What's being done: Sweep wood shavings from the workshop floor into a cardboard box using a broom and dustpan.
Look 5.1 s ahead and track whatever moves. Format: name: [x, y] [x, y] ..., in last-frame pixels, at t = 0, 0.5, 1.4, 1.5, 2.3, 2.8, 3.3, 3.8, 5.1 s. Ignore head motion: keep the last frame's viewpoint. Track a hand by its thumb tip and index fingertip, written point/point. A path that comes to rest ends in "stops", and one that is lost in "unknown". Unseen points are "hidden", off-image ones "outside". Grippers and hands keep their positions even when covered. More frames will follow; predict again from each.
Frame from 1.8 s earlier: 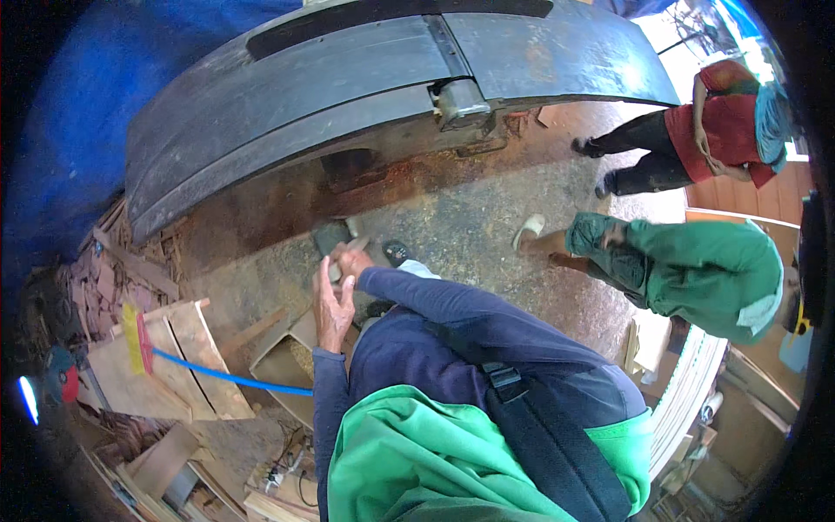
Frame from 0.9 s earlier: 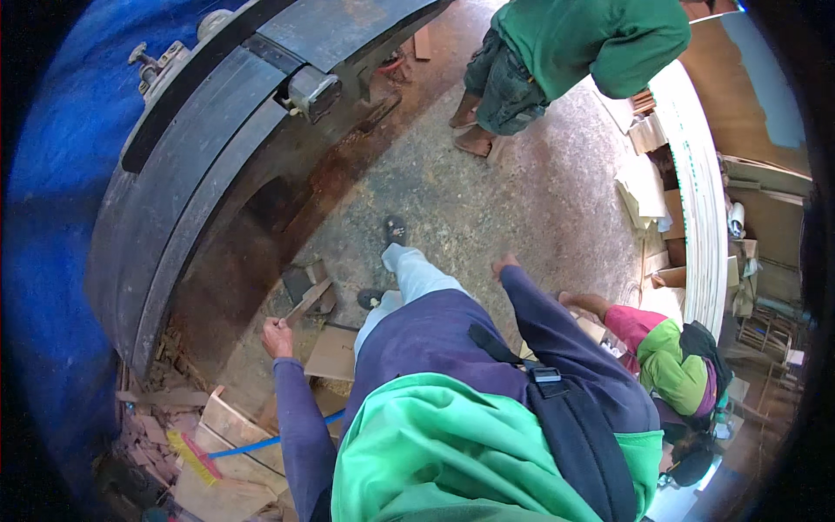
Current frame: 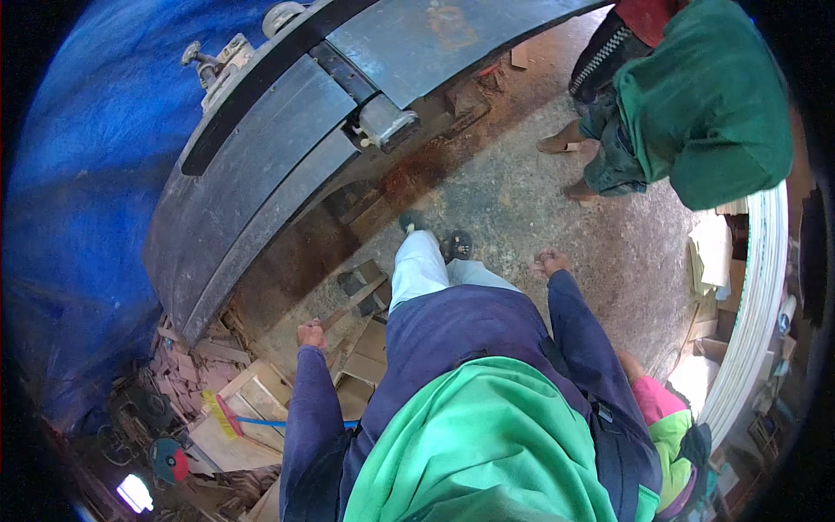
left hand: [316, 321]/[319, 329] [335, 212]/[340, 210] outside outside outside outside outside [370, 284]/[368, 269] [491, 355]/[493, 346]
right hand: [540, 256]/[538, 254] [505, 177]/[501, 177] [403, 51]/[398, 62] [399, 43]/[395, 51] outside outside [357, 20]/[356, 20] [356, 247]/[366, 241] [345, 398]/[348, 392]

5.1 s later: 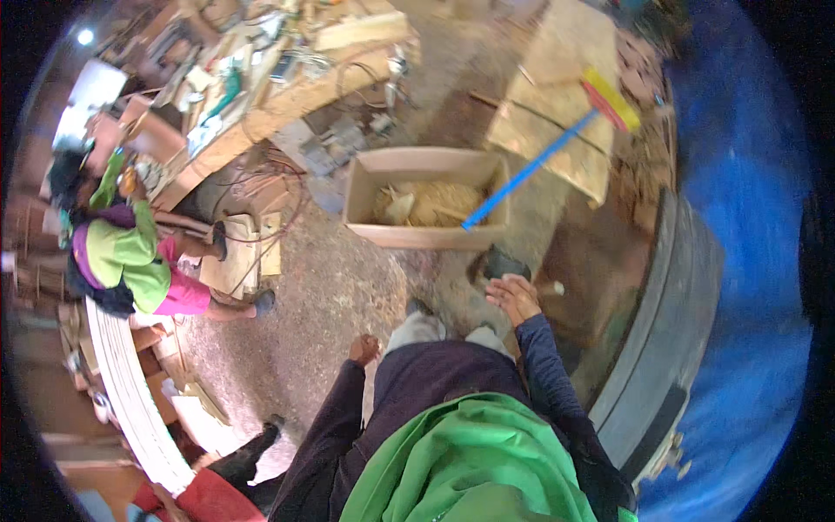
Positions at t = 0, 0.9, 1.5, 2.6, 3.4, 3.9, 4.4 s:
broom with blue handle and yellow bristles: [548, 153] [559, 160] [514, 67] [323, 362] [396, 396] [403, 391] [431, 400]
left hand: [374, 339]/[377, 344] [368, 350]/[369, 355] [420, 214]/[413, 200] [369, 398]/[372, 403] [437, 419]/[438, 422] [439, 418]/[436, 419] [458, 428]/[454, 430]
right hand: [511, 279]/[507, 278] [524, 179]/[523, 186] [443, 145]/[443, 142] [447, 264]/[454, 262] [471, 261]/[472, 260] [506, 292]/[511, 296] [548, 309]/[547, 312]

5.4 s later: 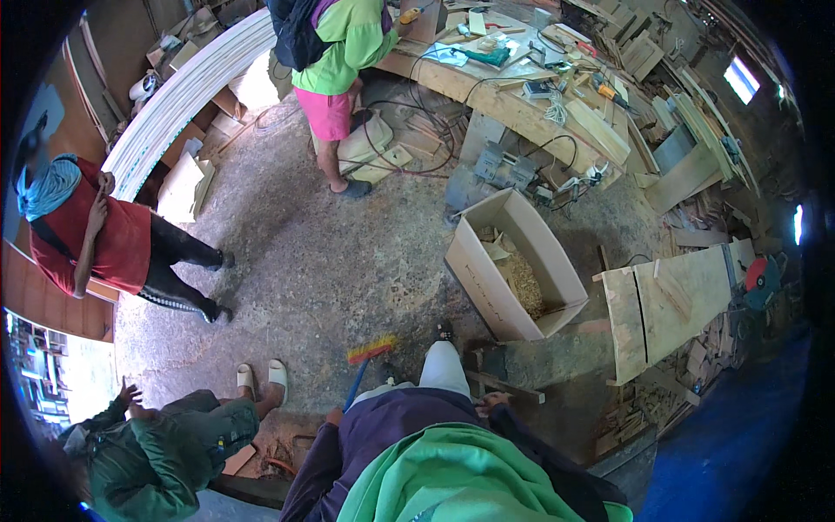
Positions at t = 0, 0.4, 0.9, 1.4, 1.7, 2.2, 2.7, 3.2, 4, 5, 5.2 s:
right hand: [485, 397]/[485, 397] [486, 388]/[486, 386] [473, 382]/[472, 384] [469, 383]/[470, 379] [467, 377]/[470, 377] [466, 378]/[469, 377] [414, 370]/[391, 358] outside [550, 469]/[508, 470] [481, 389]/[483, 386] [477, 389]/[479, 385]

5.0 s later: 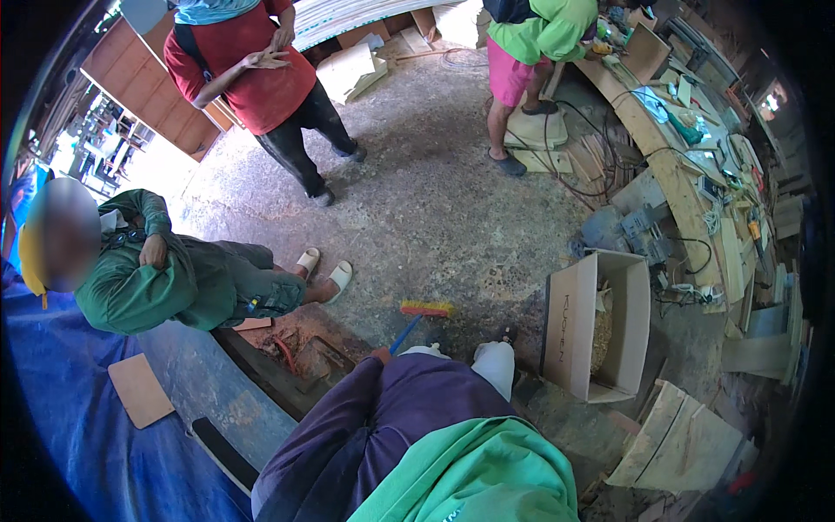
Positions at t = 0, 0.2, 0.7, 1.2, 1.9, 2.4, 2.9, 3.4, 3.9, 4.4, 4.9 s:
broom with blue handle and yellow bristles: [408, 330] [410, 332] [409, 330] [408, 328] [411, 330] [411, 297] [414, 313] [425, 325] stops

